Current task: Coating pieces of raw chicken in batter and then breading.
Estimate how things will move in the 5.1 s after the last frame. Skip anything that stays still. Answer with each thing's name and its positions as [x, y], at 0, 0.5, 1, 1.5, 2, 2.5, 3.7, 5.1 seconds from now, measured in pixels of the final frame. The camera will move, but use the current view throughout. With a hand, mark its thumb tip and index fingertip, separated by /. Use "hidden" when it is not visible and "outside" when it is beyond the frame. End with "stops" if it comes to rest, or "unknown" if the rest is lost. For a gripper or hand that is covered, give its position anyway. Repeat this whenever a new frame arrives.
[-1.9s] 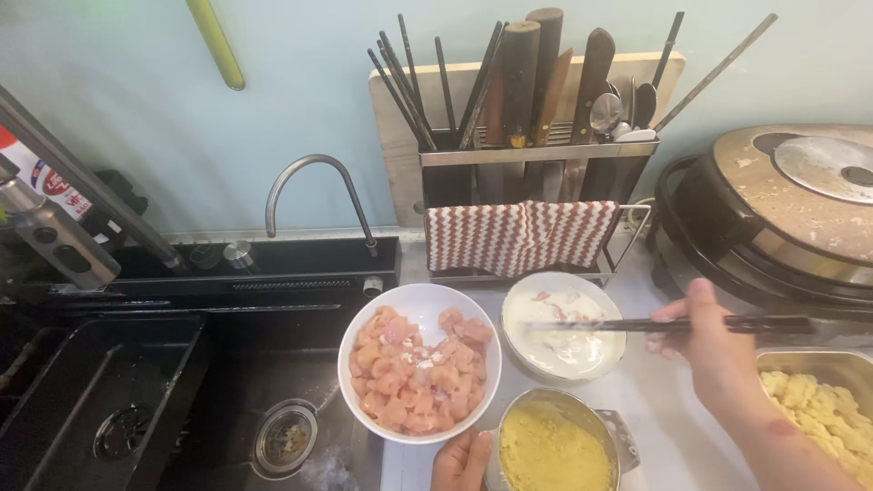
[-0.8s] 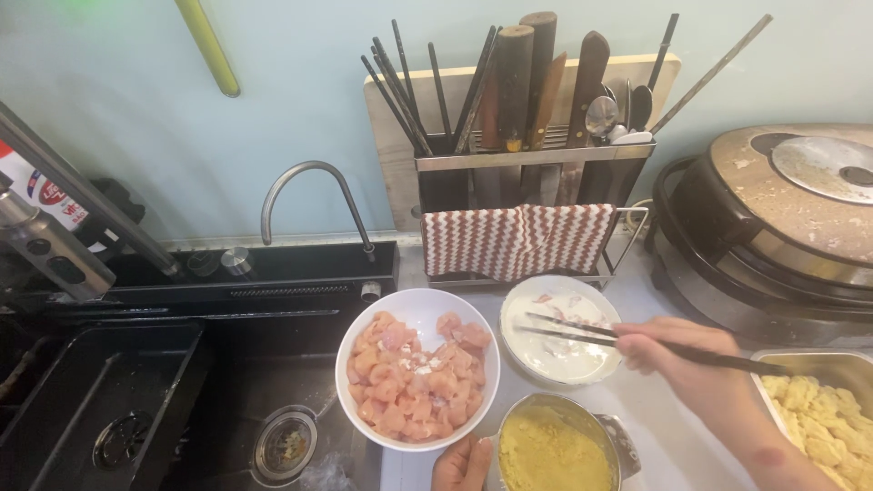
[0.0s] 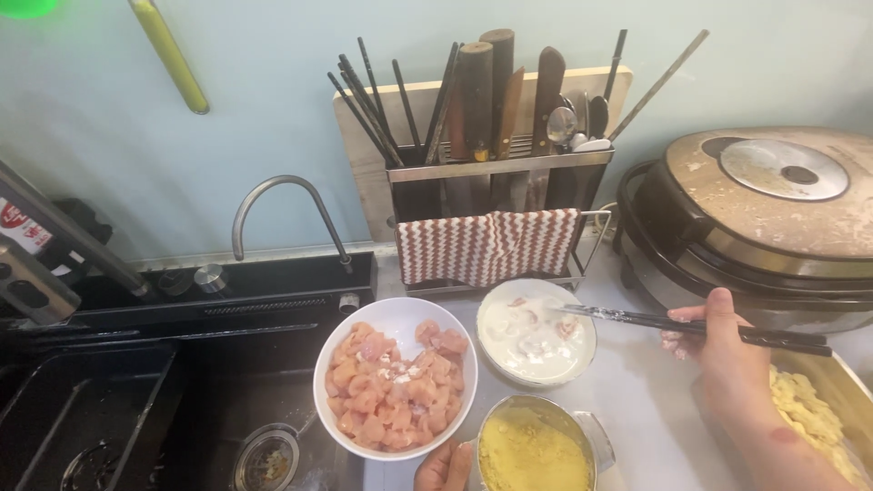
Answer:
pair of black chopsticks: [690, 327] [705, 339] [746, 328] [733, 350] [686, 375] [520, 261] [508, 264] [508, 264]
chicken piece: [557, 310] [550, 313] [577, 292] [569, 339] [538, 444] [538, 444] [530, 443] [519, 446]
left hand: [467, 450]/[474, 433] [466, 450]/[476, 441] [466, 451]/[471, 468] [471, 452]/[475, 475] [477, 463]/[479, 489] [479, 462]/[477, 485] [475, 463]/[473, 490] [475, 464]/outside
right hand: [726, 293]/[681, 318] [731, 302]/[685, 330] [787, 293]/[730, 320] [828, 321]/[763, 354] [639, 362]/[622, 382] [495, 267]/[521, 290] [527, 461]/[509, 408] [519, 455]/[504, 430]

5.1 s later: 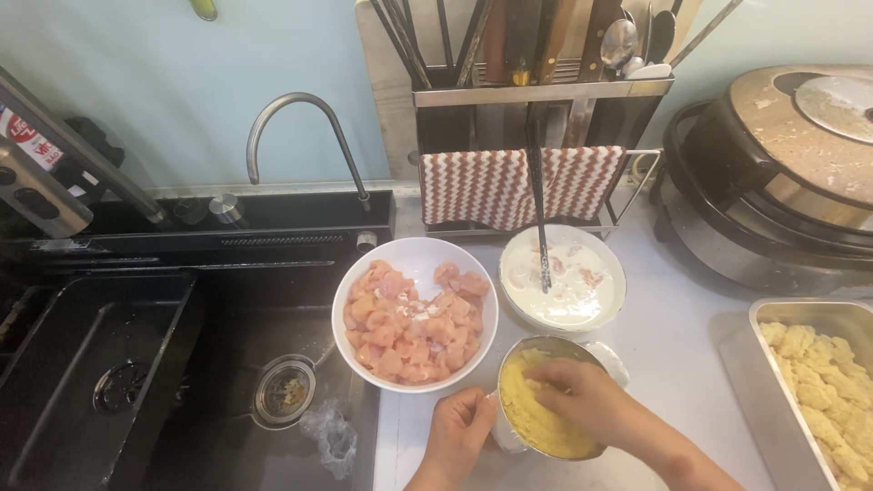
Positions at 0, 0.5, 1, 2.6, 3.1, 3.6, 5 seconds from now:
pair of black chopsticks: [539, 205] [539, 205] [539, 205] [539, 205] [539, 205] [639, 216] [665, 290]
chicken piece: [537, 387] [536, 383] [538, 380] [826, 340] hidden hidden hidden
right hand: [539, 395]/[524, 371] [542, 393]/[528, 366] [540, 393]/[525, 359] [843, 348]/[829, 328] [656, 221]/[643, 219] [594, 203]/[609, 244] [686, 257]/[641, 280]

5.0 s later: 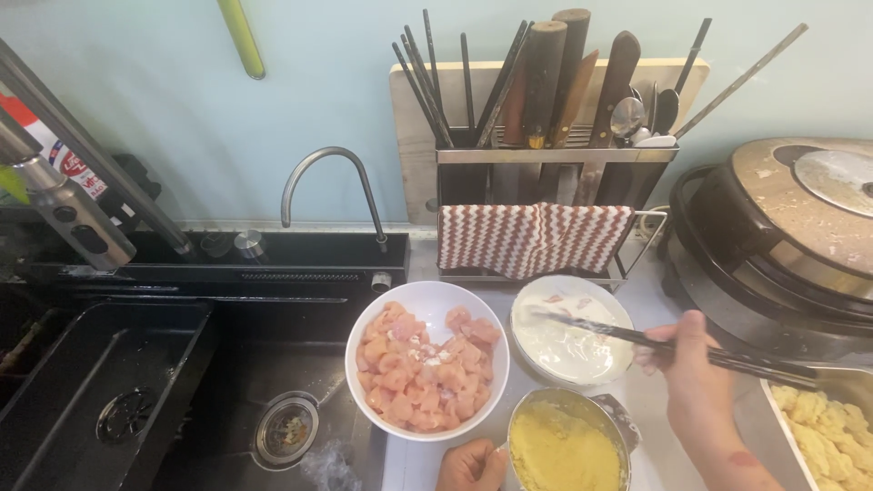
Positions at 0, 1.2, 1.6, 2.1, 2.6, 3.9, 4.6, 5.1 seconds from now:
pair of black chopsticks: [675, 349] [717, 340] [787, 350] [795, 355] [725, 474] [551, 258] stops
chicken piece: [535, 314] [576, 285] [629, 292] [630, 293] [552, 437] [560, 440] [557, 438] [547, 436]
right hand: [695, 318]/[652, 338] [739, 311]/[691, 321] [818, 315]/[758, 329] [845, 325]/[783, 339] [688, 449]/[672, 463] [563, 475]/[564, 471] [556, 463]/[543, 414] [553, 452]/[537, 416]

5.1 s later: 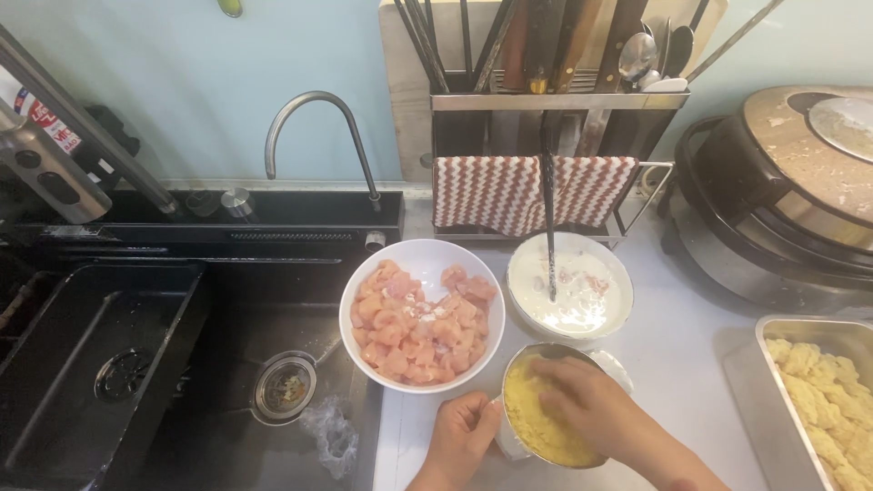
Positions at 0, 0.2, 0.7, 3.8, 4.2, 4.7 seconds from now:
pair of black chopsticks: [550, 215] [550, 215] [550, 215] [550, 215] [654, 242] [701, 294]
right hand: [547, 403]/[532, 369] [545, 402]/[531, 369] [546, 403]/[531, 368] [578, 218]/[579, 221] [624, 211]/[630, 245] [679, 270]/[660, 291]

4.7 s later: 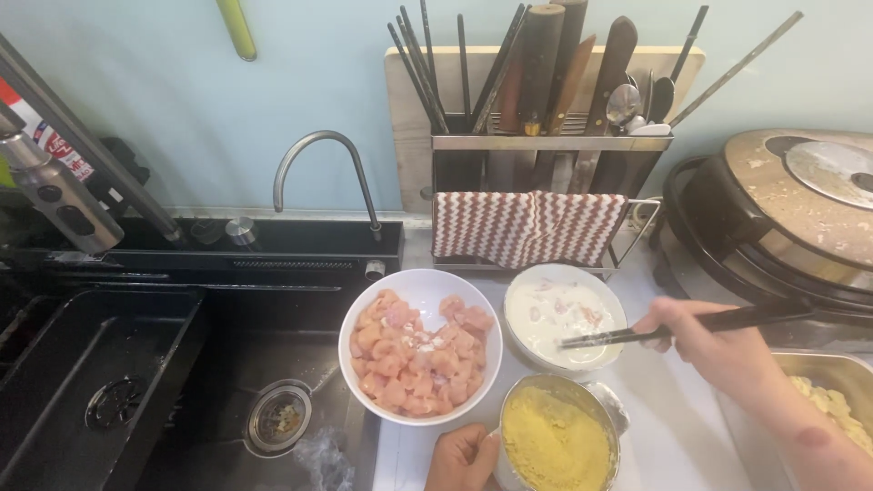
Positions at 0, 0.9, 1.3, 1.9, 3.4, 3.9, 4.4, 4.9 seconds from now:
pair of black chopsticks: [685, 326] [663, 309] [664, 319] [678, 317] [751, 330] [785, 317] [792, 329] [749, 390]
chicken piece: hidden hidden hidden [543, 283] [585, 306] [616, 288] [625, 299] [580, 384]
right hand: [662, 303]/[645, 324] [646, 291]/[625, 303] [642, 313]/[634, 306] [713, 291]/[668, 308] [793, 295]/[740, 321] [836, 280]/[778, 311] [831, 290]/[773, 320] [794, 358]/[753, 389]

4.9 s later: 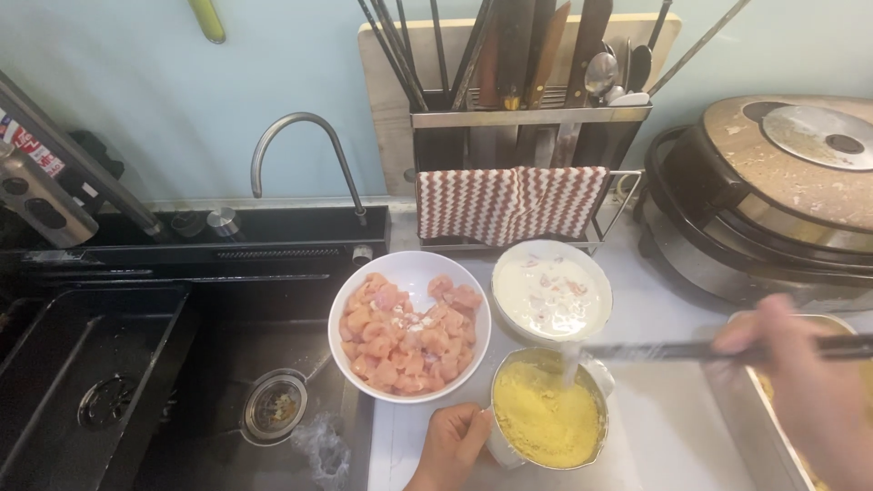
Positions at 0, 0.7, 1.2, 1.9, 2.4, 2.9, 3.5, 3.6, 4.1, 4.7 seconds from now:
pair of black chopsticks: [730, 351] [562, 243] [527, 222] stops
chicken piece: [569, 355] [529, 393] [529, 393] [530, 398] [529, 394] stops
right hand: [772, 316]/[733, 349] [549, 190]/[554, 241] [537, 382]/[537, 401] [527, 411]/[523, 373] [531, 410]/[515, 373] [529, 405]/[513, 375] [530, 404]/[512, 373] [532, 408]/[513, 380] stops

